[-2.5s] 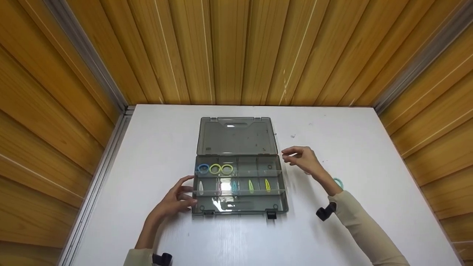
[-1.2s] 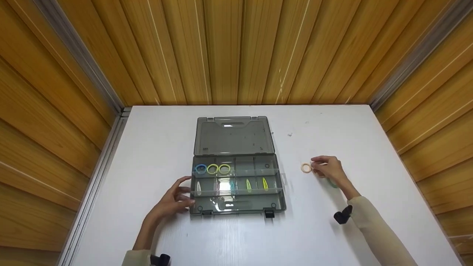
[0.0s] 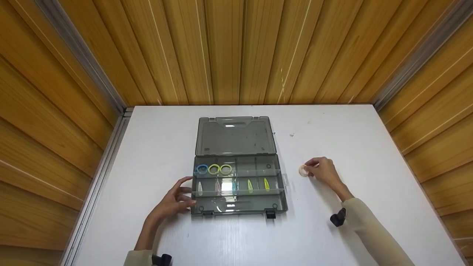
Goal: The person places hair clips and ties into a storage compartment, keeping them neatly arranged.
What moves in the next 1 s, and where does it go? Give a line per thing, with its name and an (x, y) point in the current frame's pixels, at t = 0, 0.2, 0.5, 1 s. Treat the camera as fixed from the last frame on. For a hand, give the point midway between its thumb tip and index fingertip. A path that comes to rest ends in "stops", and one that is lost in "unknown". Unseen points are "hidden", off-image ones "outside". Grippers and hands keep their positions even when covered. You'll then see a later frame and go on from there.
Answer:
peach hair tie: (304, 170) (301, 168) (297, 162) (275, 157)
right hand: (309, 169) (308, 167) (302, 161) (283, 156)

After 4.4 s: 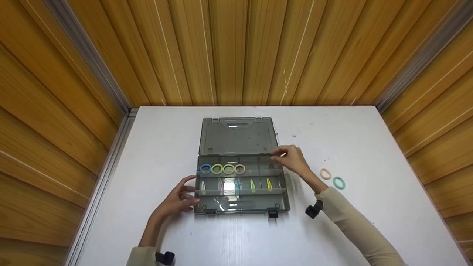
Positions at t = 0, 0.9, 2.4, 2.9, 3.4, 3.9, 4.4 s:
peach hair tie: (326, 174) (326, 174) (317, 173) (304, 165) (291, 157) (273, 154) (260, 157)
right hand: (275, 159) (330, 164) (322, 170) (311, 164) (299, 156) (279, 153) (266, 156)

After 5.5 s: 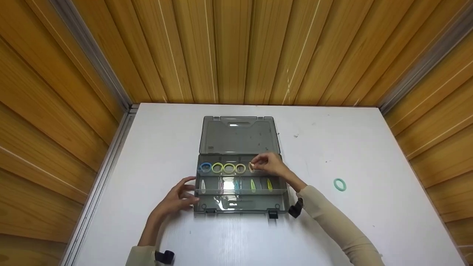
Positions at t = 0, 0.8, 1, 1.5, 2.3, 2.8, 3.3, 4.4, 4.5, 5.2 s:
mint green hair tie: (340, 184) (340, 184) (340, 184) (340, 184) (340, 184) (340, 184) (340, 184) (329, 183) (328, 181) (310, 172)
right hand: (258, 168) (259, 167) (260, 165) (288, 156) (338, 167) (356, 179) (349, 186) (338, 182) (337, 180) (319, 171)

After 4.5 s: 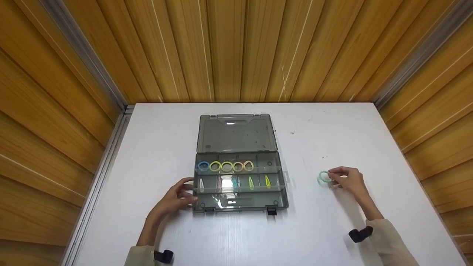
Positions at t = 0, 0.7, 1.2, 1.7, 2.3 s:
mint green hair tie: (325, 177) (308, 168) (299, 160) (289, 152) (275, 151)
right hand: (334, 175) (316, 167) (307, 160) (296, 152) (283, 150)

